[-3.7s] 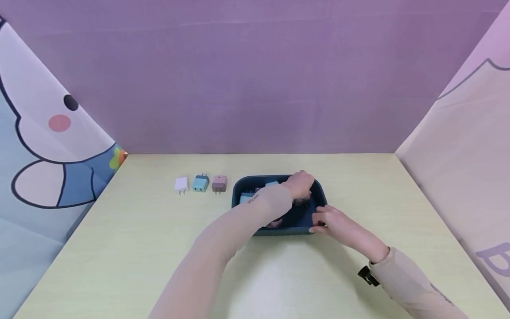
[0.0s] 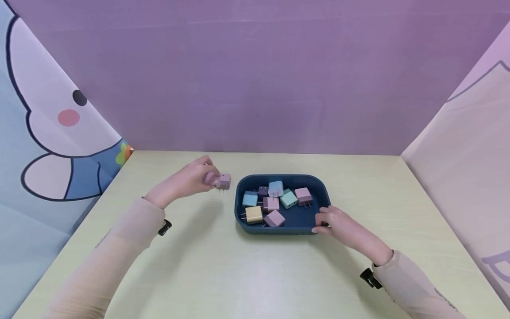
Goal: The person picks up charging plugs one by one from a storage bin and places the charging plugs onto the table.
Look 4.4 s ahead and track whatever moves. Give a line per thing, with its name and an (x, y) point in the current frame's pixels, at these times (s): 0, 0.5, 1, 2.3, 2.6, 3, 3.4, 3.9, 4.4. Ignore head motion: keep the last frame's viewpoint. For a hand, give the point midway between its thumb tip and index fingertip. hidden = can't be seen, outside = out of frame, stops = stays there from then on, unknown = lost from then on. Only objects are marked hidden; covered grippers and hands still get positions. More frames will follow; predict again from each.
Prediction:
pink charging plug: (210, 179) (195, 178) (182, 177) (169, 185) (169, 185) (169, 187) (169, 186) (169, 187) hidden
left hand: (213, 182) (197, 180) (183, 180) (170, 185) (169, 186) (170, 188) (170, 187) (171, 188) (172, 184)

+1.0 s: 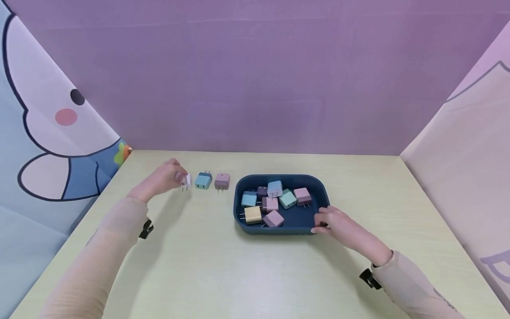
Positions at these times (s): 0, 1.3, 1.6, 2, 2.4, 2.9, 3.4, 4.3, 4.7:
pink charging plug: (181, 177) (167, 185) (167, 185) (168, 187) (168, 186) (168, 187) hidden hidden hidden
left hand: (182, 180) (168, 185) (168, 186) (169, 188) (169, 187) (169, 188) (171, 184) (183, 178) (193, 176)

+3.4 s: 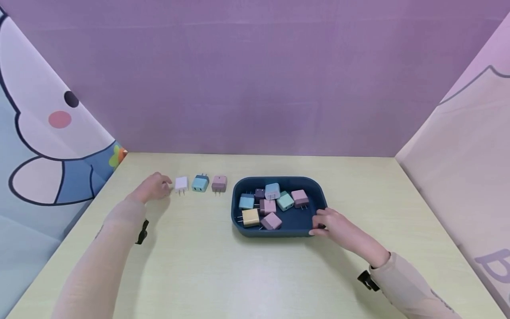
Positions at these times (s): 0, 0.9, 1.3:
left hand: (168, 187) (180, 181) (190, 178)

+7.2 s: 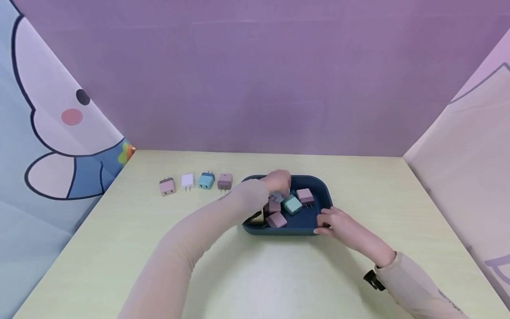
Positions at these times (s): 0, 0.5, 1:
light blue charging plug: (277, 195) (279, 189) (273, 184)
left hand: (286, 193) (286, 188) (277, 184)

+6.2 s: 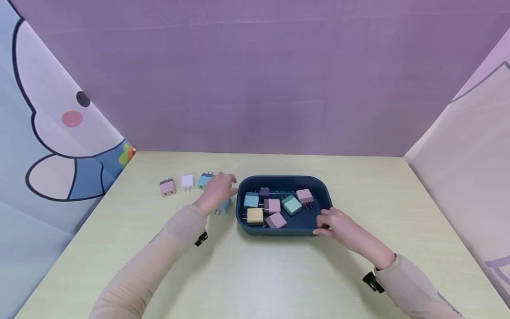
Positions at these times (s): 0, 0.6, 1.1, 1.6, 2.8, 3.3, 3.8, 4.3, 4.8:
left hand: (235, 186) (251, 180) (264, 181) (276, 182) (298, 201) (298, 206) (296, 209) (297, 206) (294, 201)

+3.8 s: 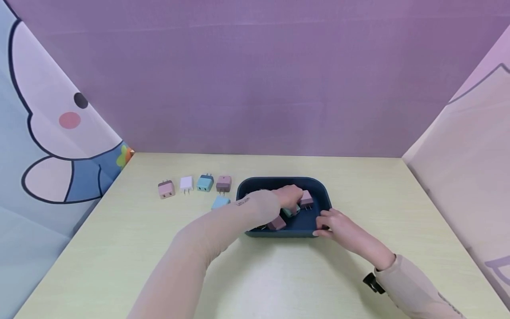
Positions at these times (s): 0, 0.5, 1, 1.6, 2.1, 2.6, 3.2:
mint green charging plug: (291, 210) (291, 207) (290, 203) (284, 193) (273, 187) (260, 186) (240, 187)
left hand: (296, 210) (297, 207) (294, 202) (289, 194) (277, 188) (262, 188) (241, 190)

